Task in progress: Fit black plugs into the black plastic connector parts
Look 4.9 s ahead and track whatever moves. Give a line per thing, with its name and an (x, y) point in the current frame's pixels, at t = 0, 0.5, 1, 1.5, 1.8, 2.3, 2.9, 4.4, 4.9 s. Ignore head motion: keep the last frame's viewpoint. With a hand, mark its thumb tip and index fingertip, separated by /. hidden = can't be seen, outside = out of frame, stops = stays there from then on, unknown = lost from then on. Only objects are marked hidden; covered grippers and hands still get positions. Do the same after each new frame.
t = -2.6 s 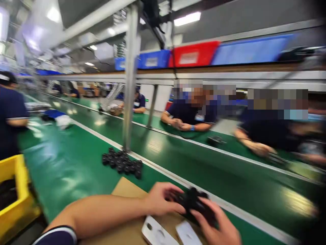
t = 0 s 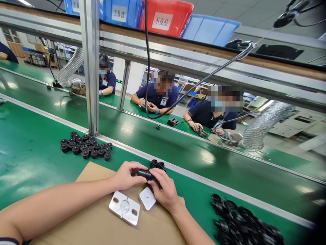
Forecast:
left hand: (146, 181)/(148, 170) (146, 183)/(149, 172) (146, 182)/(149, 172) (147, 181)/(148, 171) (147, 186)/(150, 175) (148, 182)/(149, 170) (145, 170)/(147, 162) (122, 152)/(121, 145) unknown
right hand: (152, 180)/(149, 172) (150, 181)/(150, 174) (150, 180)/(150, 174) (152, 181)/(152, 170) (152, 178)/(152, 184) (151, 181)/(151, 173) (152, 180)/(152, 171) unknown

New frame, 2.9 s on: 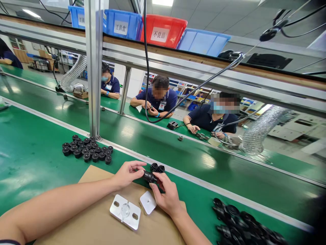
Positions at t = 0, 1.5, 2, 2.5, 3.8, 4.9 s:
black round plug: hidden hidden hidden (131, 165) (136, 167) (146, 179)
black plastic connector: hidden hidden hidden hidden (170, 169) (154, 181)
left hand: (145, 173)/(147, 165) (123, 156)/(122, 148) unknown

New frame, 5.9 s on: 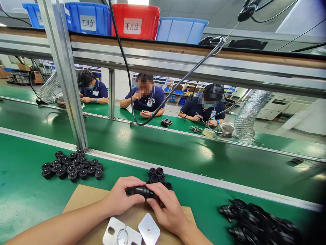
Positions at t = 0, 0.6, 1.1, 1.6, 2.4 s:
left hand: (145, 200)/(148, 188) (145, 200)/(148, 188) (147, 202)/(149, 189) (146, 201)/(148, 188) (143, 199)/(146, 194)
right hand: (151, 198)/(146, 187) (151, 196)/(148, 189) (150, 199)/(152, 200) (155, 196)/(150, 187) (153, 200)/(153, 194)

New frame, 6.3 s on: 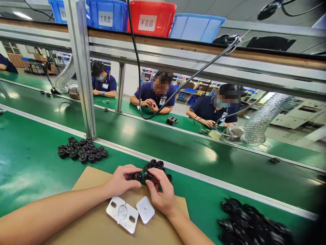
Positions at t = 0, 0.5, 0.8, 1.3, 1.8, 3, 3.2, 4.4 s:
black plastic connector: (149, 176) (147, 177) (145, 179) (145, 179) (144, 178) (144, 178) (144, 182) (147, 181)
left hand: (142, 187)/(144, 173) (140, 182)/(146, 172) (140, 182)/(145, 172) (140, 183)/(144, 172) (140, 183)/(143, 173) (140, 177)/(142, 171) (141, 181)/(144, 175) (138, 171)/(141, 164)
right hand: (150, 181)/(149, 172) (149, 181)/(147, 173) (147, 183)/(145, 175) (147, 184)/(144, 175) (146, 183)/(143, 176) (148, 184)/(145, 173) (148, 184)/(142, 175) (146, 184)/(145, 175)

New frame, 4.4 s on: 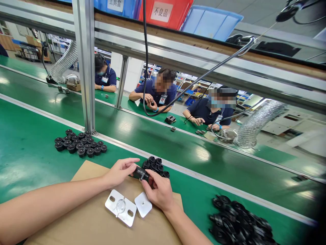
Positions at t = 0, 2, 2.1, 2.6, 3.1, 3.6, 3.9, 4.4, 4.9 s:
black round plug: hidden hidden hidden hidden (135, 169) (136, 176) (138, 175) (136, 175) (135, 172)
black plastic connector: hidden hidden hidden hidden (175, 164) (151, 175) (148, 175) (146, 175) (144, 173)

